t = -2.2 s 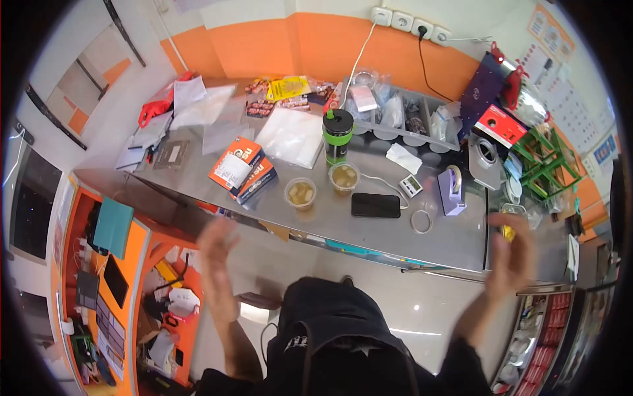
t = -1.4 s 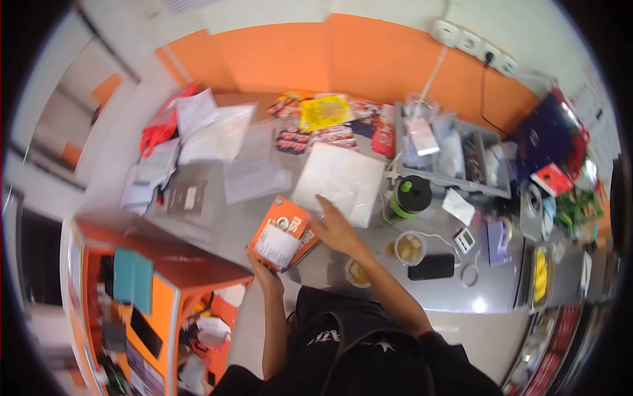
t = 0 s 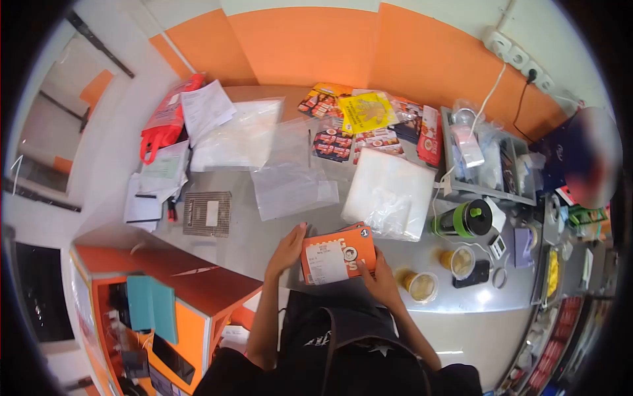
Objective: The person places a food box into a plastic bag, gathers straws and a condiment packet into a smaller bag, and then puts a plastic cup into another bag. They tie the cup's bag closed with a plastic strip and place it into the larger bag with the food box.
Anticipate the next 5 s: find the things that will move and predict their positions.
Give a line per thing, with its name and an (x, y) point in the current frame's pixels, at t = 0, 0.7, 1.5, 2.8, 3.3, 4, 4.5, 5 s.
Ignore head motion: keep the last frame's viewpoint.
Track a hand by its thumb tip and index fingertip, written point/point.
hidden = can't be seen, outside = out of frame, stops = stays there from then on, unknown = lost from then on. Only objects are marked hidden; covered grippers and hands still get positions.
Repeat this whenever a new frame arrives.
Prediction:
clear plastic carrier bag: (389, 194) (389, 197) (424, 128) (278, 192) (228, 232) (234, 223) (242, 227) (224, 184)
left hand: (300, 224)/(304, 223) (278, 222)/(287, 215) (232, 211)/(250, 207) (223, 219)/(224, 215) (213, 227)/(225, 219) (199, 221)/(202, 213) (209, 214)/(213, 215) (211, 233)/(204, 207)
right hand: (358, 262)/(370, 247) (378, 221)/(382, 214) (487, 137)/(491, 131) (329, 148)/(340, 149) (224, 237)/(226, 226) (258, 219)/(258, 212) (224, 257)/(218, 247) (234, 201)/(231, 191)

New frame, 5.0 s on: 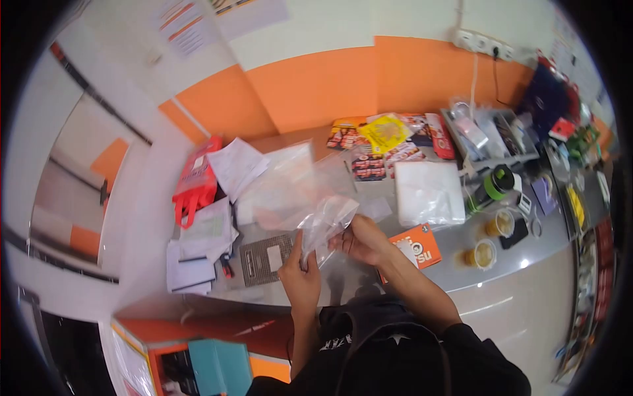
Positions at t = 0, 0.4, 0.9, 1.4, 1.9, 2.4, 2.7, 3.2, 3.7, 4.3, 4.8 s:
orange food box with white receipt: (413, 250) (413, 250) (413, 250) (413, 250) (413, 250) (413, 250) (399, 227) (394, 181) stops
orange Mang Katsu food box: hidden hidden hidden hidden hidden (374, 254) (374, 254) (374, 254) (354, 253) (315, 257) (324, 233)
clear plastic carrier bag: (309, 210) (313, 210) (322, 212) (320, 220) (339, 225) (292, 241) (303, 244) (302, 253) (310, 242) (291, 238) (330, 224)
left hand: (310, 255)/(299, 231) (307, 269)/(291, 245) (295, 269)/(280, 249) (314, 270)/(312, 256) (313, 275)/(308, 261) (270, 261)/(257, 253) (277, 267)/(259, 243) (282, 269)/(271, 260) (297, 248)/(288, 234) (307, 270)/(296, 250) (313, 262)/(293, 237)
right hand: (331, 217)/(322, 211) (329, 186)/(317, 177) (313, 188)/(311, 169) (290, 188)/(298, 169) (317, 181)/(337, 162) (400, 281)/(370, 245) (412, 251)/(385, 214) (397, 254)/(378, 211) (395, 286)/(369, 230) (326, 284)/(317, 234) (331, 251)/(346, 210)

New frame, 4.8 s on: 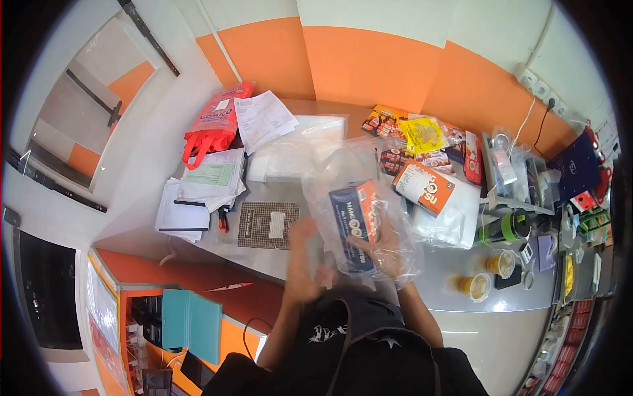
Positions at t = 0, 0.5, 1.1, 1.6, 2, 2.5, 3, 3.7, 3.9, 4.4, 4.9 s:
orange food box with white receipt: (424, 187) (424, 187) (424, 187) (424, 187) (424, 187) (424, 187) (424, 187) (424, 187) (423, 184) (423, 187) (356, 283)
orange Mang Katsu food box: (358, 224) (385, 211) (383, 209) (382, 209) (363, 240) (392, 247) stops
clear plastic carrier bag: (358, 213) (385, 212) (388, 214) (393, 224) (375, 256) (385, 251) (384, 250) (398, 253) (396, 255) (389, 257) (373, 244)
left hand: (332, 249)/(318, 216) (346, 248)/(346, 237) (365, 272)/(360, 264) (399, 310)/(400, 304) (380, 258)/(372, 231) (340, 238)/(343, 225) (364, 252)/(361, 236) (367, 257)/(362, 245) (365, 257)/(360, 243) (360, 257)/(356, 238) (328, 253)/(335, 244)
right hand: (348, 240)/(373, 201) (392, 217)/(393, 201) (374, 211)/(400, 200) (370, 211)/(405, 198) (355, 255)/(359, 223) (430, 272)/(435, 257) (382, 265)/(371, 253) (384, 284)/(368, 271) (421, 203)/(419, 179) (428, 216)/(431, 166) (392, 301)/(349, 261)

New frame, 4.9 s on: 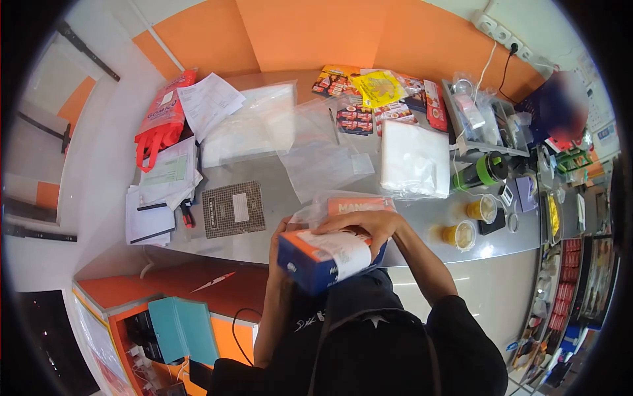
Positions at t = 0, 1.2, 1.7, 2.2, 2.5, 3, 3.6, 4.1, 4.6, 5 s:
orange food box with white receipt: (331, 252) (353, 206) (347, 198) (340, 206) (345, 207) (352, 214) (370, 213) (375, 215) (362, 219) (360, 220)
clear plastic carrier bag: (341, 208) (345, 210) (346, 209) (345, 212) (350, 212) (355, 217) (383, 212) (387, 211) (353, 214) (343, 222)
left hand: (294, 227)/(300, 215) (340, 238)/(331, 226) (379, 263)/(366, 233) (401, 276)/(397, 236) (417, 277)/(413, 237) (377, 233)/(366, 209) (342, 219)/(343, 198) (358, 215)/(363, 194) (367, 220)/(361, 197) (355, 213)/(343, 197)
right hand: (374, 266)/(318, 231) (370, 230)/(355, 191) (364, 216)/(350, 180) (354, 228)/(347, 191) (359, 227)/(353, 189) (371, 237)/(362, 204) (440, 196)/(441, 194) (448, 197)/(452, 192) (373, 237)/(356, 204) (508, 237)/(501, 220)

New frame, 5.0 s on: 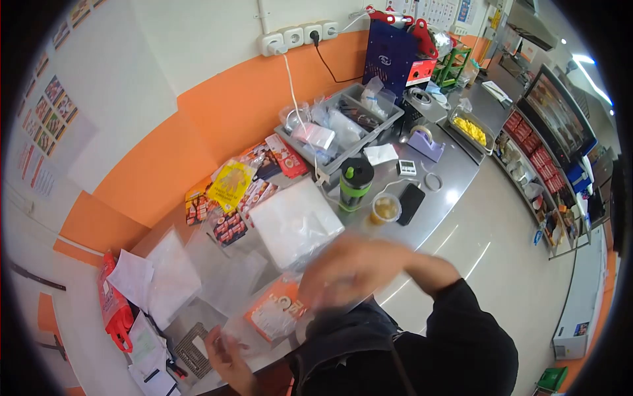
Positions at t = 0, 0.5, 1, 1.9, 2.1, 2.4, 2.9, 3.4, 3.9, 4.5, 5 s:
bundle of wrapped black straws: (358, 113) (356, 114) (370, 103) (366, 92) (354, 92) (354, 81) (338, 72) (329, 71) (344, 103) hidden hidden
wrapped black straw: hidden hidden hidden (397, 66) (430, 52) (405, 77) (373, 113) (370, 122) (402, 85) (399, 110) (350, 293)
clear packet of black cutlery: hidden hidden hidden hidden hidden hidden hidden hidden (391, 89) (367, 86) (302, 312)
left hand: (231, 337)/(218, 330) (289, 281)/(261, 288) (376, 180)/(349, 177) (383, 80)/(375, 73) (370, 77)/(360, 74) (367, 63)/(361, 66) (347, 49)/(341, 50) (339, 48)/(331, 49) (352, 76)/(336, 82) (381, 88)/(373, 82) (308, 317)/(313, 303)
right hand: (327, 307)/(306, 299) (370, 127)/(373, 125) (380, 91)/(383, 87) (410, 59)/(409, 58) (459, 54)/(461, 50) (392, 88)/(391, 83) (376, 110)/(377, 111) (360, 117)/(358, 118) (398, 94)/(397, 99) (393, 114)/(389, 112) (351, 310)/(351, 329)

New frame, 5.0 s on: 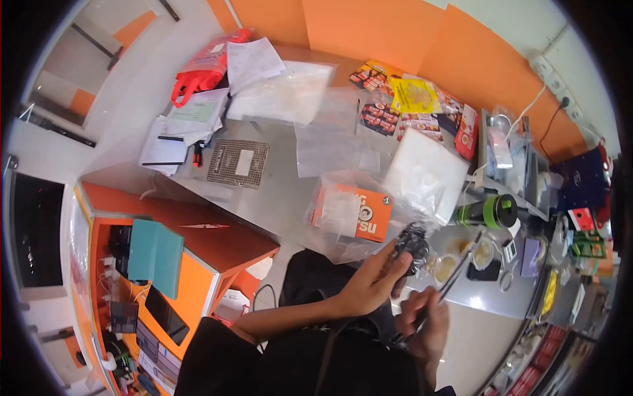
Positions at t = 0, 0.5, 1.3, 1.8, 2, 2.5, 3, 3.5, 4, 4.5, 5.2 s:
orange food box with white receipt: (352, 212) (352, 212) (352, 212) (352, 212) (352, 212) (352, 212) (352, 212) (352, 212) (352, 212) (352, 212) (334, 214)
clear plastic carrier bag: (352, 216) (352, 216) (352, 208) (357, 208) (358, 207) (361, 210) (353, 210) (355, 208) (336, 209) (353, 213) (337, 224)
wrapped black straw: (450, 279) (423, 286) (338, 229) (342, 219) (343, 218) (351, 212) hidden hidden hidden hidden hidden
clear packet of black cutlery: (412, 247) (417, 257) (334, 215) (340, 209) (342, 206) (349, 198) hidden hidden hidden hidden hidden
left hand: (411, 256)/(417, 250) (366, 246)/(348, 192) (310, 208)/(316, 194) (307, 202)/(318, 188) (313, 203)/(323, 188) (326, 226)/(314, 160) (351, 199)/(356, 185) (353, 218)/(353, 176) (344, 215)/(357, 192) (350, 217)/(358, 203) (321, 227)/(333, 215)
right hand: (439, 292)/(417, 304) (394, 275)/(390, 275) (358, 237)/(359, 236) (337, 210)/(336, 202) (325, 207)/(323, 197) (414, 226)/(413, 216) (360, 198)/(361, 171) (338, 204)/(339, 194) (340, 205)/(328, 183) (368, 219)/(370, 166) (348, 200)/(355, 190)

